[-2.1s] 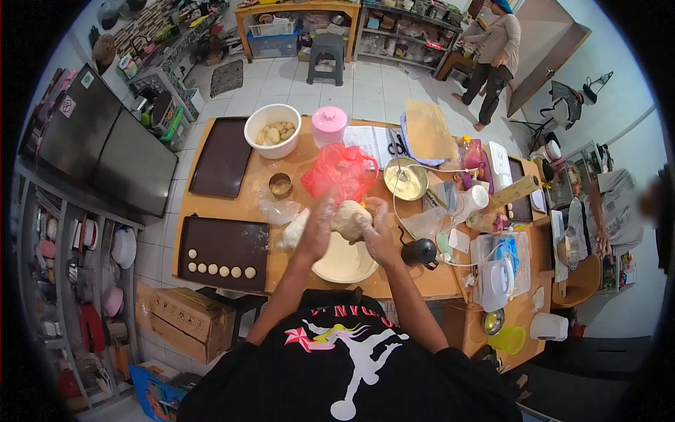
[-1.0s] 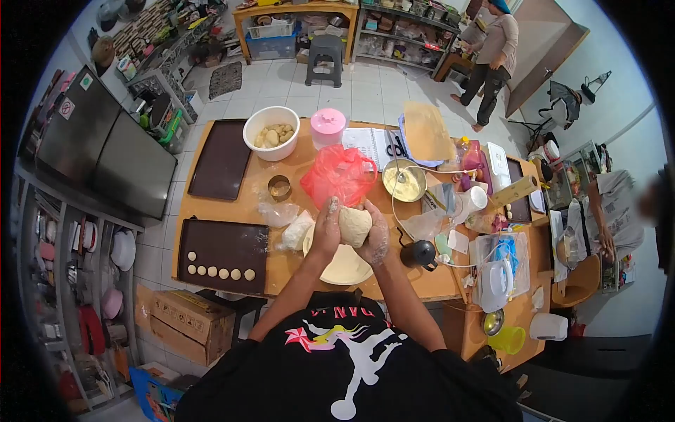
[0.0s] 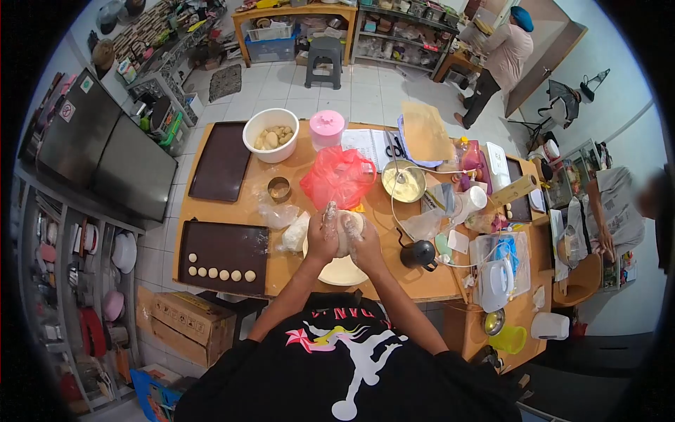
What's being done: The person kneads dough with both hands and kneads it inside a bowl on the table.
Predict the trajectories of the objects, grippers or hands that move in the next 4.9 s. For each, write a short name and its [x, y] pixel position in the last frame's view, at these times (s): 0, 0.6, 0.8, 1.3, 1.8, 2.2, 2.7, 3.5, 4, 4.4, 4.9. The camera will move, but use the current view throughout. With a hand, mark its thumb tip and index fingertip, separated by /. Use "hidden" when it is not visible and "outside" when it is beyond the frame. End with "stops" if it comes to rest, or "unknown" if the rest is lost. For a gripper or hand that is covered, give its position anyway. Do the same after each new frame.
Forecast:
large lump of pale dough: [346, 232] [345, 235] [342, 232] [347, 225] [341, 231] [354, 222] [346, 224] [348, 226] [351, 224] [342, 225] [359, 239]
left hand: [331, 207]/[341, 217] [332, 204]/[348, 212] [330, 204]/[345, 216] [349, 229]/[347, 208] [344, 227]/[340, 211] [330, 219]/[340, 210] [356, 227]/[349, 217] [347, 217]/[353, 216] [346, 224]/[351, 219] [351, 227]/[351, 217] [360, 239]/[367, 225]
right hand: [347, 219]/[344, 219] [353, 217]/[347, 216] [352, 220]/[344, 222] [375, 213]/[352, 216] [359, 224]/[354, 223] [377, 213]/[364, 217] [351, 237]/[365, 226] [353, 238]/[355, 227] [355, 234]/[363, 224] [352, 240]/[357, 224] [348, 260]/[368, 205]

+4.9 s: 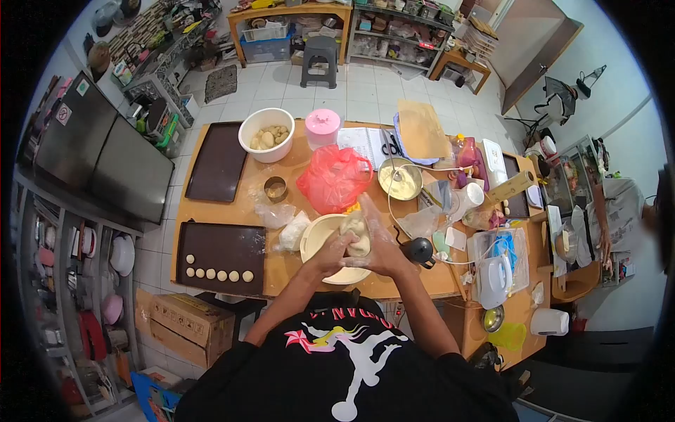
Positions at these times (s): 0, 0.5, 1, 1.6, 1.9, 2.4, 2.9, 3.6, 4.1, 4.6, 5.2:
large lump of pale dough: [355, 234] [355, 232] [351, 230] [345, 235] [344, 239] [360, 231] [326, 247] [369, 208] [337, 253] [342, 256] [342, 259]
left hand: [356, 235]/[363, 220] [356, 230]/[346, 209] [365, 230]/[357, 212] [330, 210]/[346, 209] [321, 202]/[331, 196] [315, 223]/[312, 224] [309, 241]/[301, 237] stops
right hand: [344, 256]/[363, 200] [342, 246]/[356, 216] [373, 213]/[346, 208] [343, 228]/[338, 206] [349, 219]/[339, 220] [356, 227]/[358, 220] [326, 248]/[332, 233] [362, 216]/[378, 197] [337, 255]/[340, 247] [330, 257]/[334, 252] [330, 257]/[334, 256]

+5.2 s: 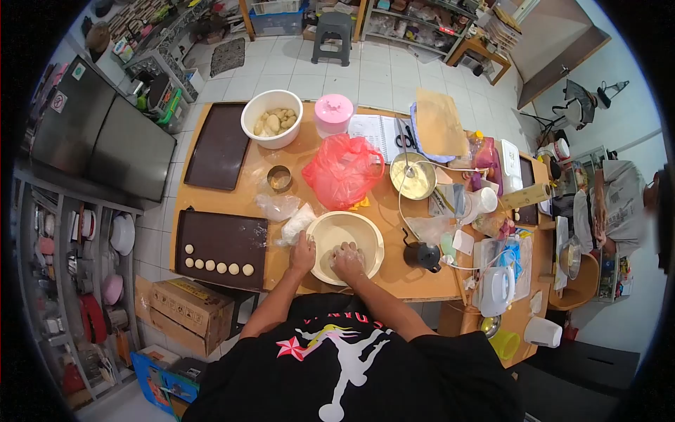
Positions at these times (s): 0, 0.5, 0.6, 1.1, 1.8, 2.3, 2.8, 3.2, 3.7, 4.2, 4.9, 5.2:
large lump of pale dough: [346, 258] [345, 246] [345, 244] [345, 237] [343, 249] [343, 265] [341, 255] [345, 251] [348, 243] [348, 268] [340, 248] [340, 248]
right hand: [334, 256]/[338, 254] [331, 240]/[336, 238] [332, 240]/[336, 235] [329, 230]/[340, 228] [340, 252]/[342, 242] [336, 270]/[341, 265] [331, 258]/[335, 255] [345, 240]/[336, 242] [344, 243]/[345, 238] [342, 271]/[342, 268] [332, 237]/[328, 242] [342, 231]/[338, 231]

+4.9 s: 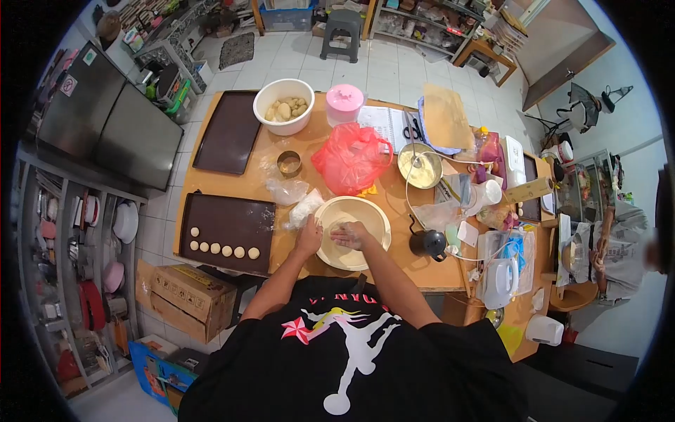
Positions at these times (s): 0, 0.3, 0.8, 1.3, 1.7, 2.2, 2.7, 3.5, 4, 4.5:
large lump of pale dough: [347, 233] [347, 232] [355, 241] [356, 249] [347, 241] [350, 241] [347, 240] [337, 243] [341, 228] [342, 229]
right hand: [339, 222]/[335, 227] [350, 215]/[346, 215] [353, 245]/[352, 240] [349, 253]/[351, 251] [342, 241]/[347, 238] [348, 233]/[343, 228] [344, 240]/[347, 234] [333, 246]/[338, 241] [340, 223]/[341, 230] [349, 251]/[354, 234]

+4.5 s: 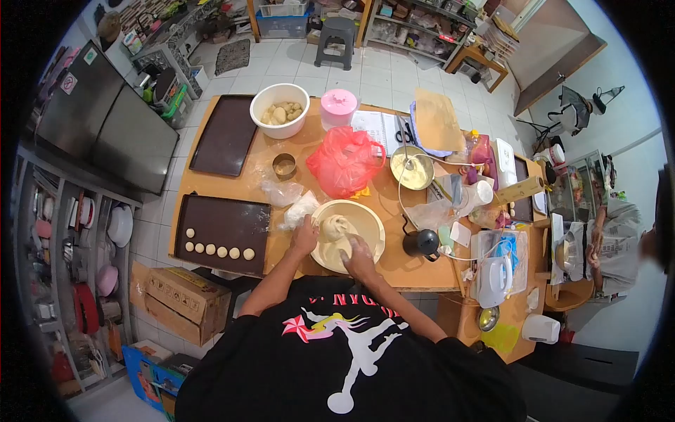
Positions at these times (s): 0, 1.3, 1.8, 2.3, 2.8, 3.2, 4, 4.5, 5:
large lump of pale dough: [336, 229] [355, 232] [351, 236] [341, 233] [339, 223] [339, 225] [349, 234] stops
right hand: [343, 251]/[348, 234] [352, 225]/[355, 227] [351, 239]/[358, 226] [342, 256]/[340, 241] [338, 241]/[339, 236] [340, 241]/[340, 236] [357, 242]/[356, 232] [347, 248]/[346, 241] [338, 243]/[338, 232]

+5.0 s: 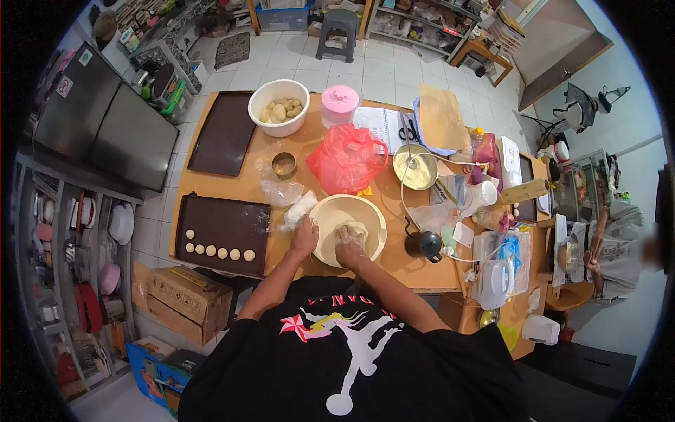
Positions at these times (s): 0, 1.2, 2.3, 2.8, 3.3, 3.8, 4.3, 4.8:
large lump of pale dough: [351, 233] [345, 230] [346, 233] [348, 223] [344, 228] [340, 243] [338, 243] [339, 229]
right hand: [339, 245]/[339, 233] [340, 250]/[342, 243] [347, 244]/[349, 232] [343, 232]/[347, 218] [349, 234]/[354, 220] [339, 250]/[338, 238] [346, 241]/[347, 233] [338, 235]/[335, 225]

